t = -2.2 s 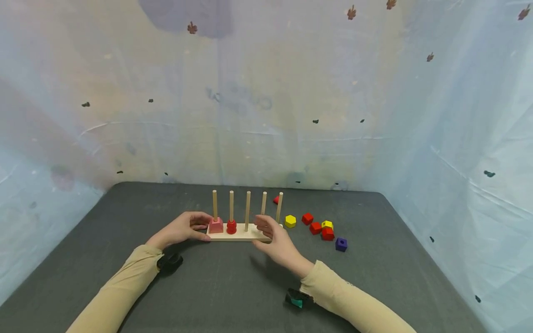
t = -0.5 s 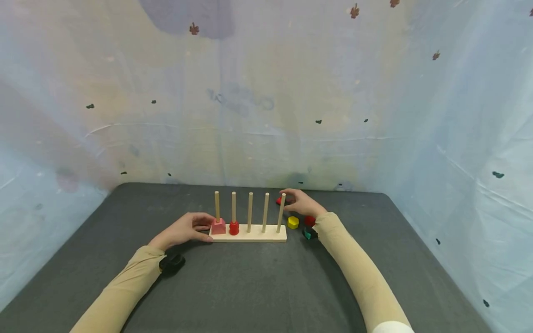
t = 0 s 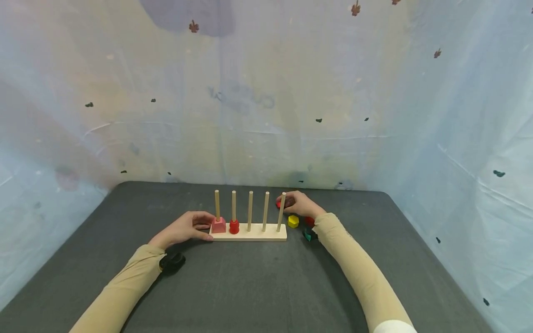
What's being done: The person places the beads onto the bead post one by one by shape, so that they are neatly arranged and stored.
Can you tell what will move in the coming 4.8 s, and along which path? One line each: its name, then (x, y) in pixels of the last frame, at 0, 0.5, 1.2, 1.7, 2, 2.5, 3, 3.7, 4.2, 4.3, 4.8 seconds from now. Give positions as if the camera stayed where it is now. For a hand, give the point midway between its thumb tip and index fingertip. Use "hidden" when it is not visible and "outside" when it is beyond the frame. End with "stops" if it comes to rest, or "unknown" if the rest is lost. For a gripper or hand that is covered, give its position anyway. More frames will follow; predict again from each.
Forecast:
red round bead: (279, 203) (284, 207) (287, 196) (286, 172) (273, 168) (241, 178) (234, 189) (234, 197) (234, 215) stops
right hand: (276, 207) (277, 209) (280, 200) (281, 174) (269, 170) (237, 182) (226, 190) (229, 197) (229, 215) (230, 216) (239, 217)

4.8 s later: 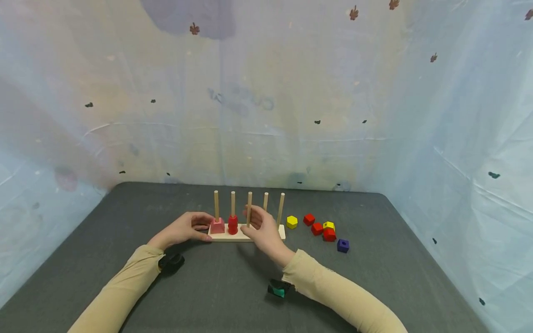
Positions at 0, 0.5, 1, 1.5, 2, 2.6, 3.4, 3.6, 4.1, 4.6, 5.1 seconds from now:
red square bead: (317, 228) (317, 228) (317, 228) (317, 228) (316, 226) (314, 222) (291, 183) (277, 180) (251, 188) (249, 192) (248, 216)
right hand: (239, 217) (259, 229) (300, 218) (312, 223) (311, 227) (311, 221) (290, 184) (277, 180) (250, 188) (247, 193) (246, 216)

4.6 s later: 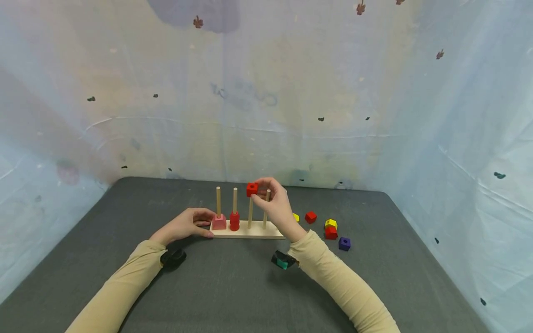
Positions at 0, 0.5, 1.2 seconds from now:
red square bead: (252, 190) (251, 213) (250, 225)
right hand: (249, 190) (248, 214) (251, 221)

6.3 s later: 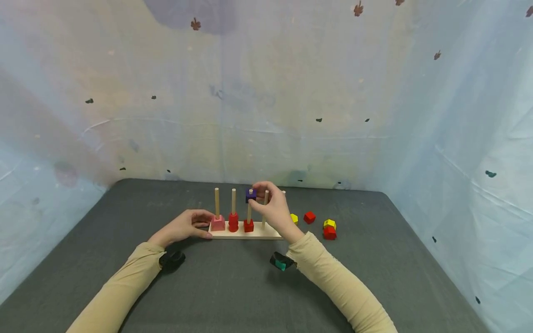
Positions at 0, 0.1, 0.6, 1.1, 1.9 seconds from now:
purple square bead: (252, 197) (251, 200) (249, 214) (249, 220) (249, 220)
right hand: (247, 195) (247, 198) (247, 212) (248, 213) (258, 216)

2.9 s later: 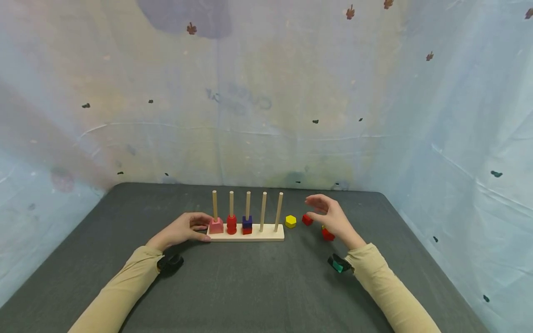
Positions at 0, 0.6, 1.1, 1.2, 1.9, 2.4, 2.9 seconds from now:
red square bead: (307, 219) (307, 219) (308, 219) (308, 218) (302, 209) (296, 180) (279, 172)
right hand: (303, 208) (303, 217) (303, 219) (303, 220) (297, 209) (292, 181) (276, 172)

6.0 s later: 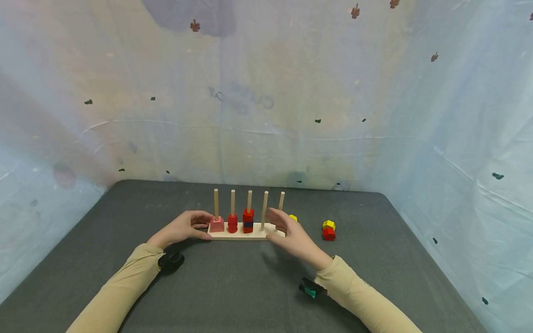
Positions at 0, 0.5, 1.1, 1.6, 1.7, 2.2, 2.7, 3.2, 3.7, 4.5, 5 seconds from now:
red hexagonal bead: (329, 234) (329, 234) (329, 234) (330, 234) (329, 234) (328, 235) (318, 221) (306, 190) (284, 178) (268, 187) (264, 204)
right hand: (263, 222) (291, 226) (315, 227) (323, 232) (324, 233) (323, 234) (313, 220) (303, 190) (279, 177) (263, 186) (261, 204)

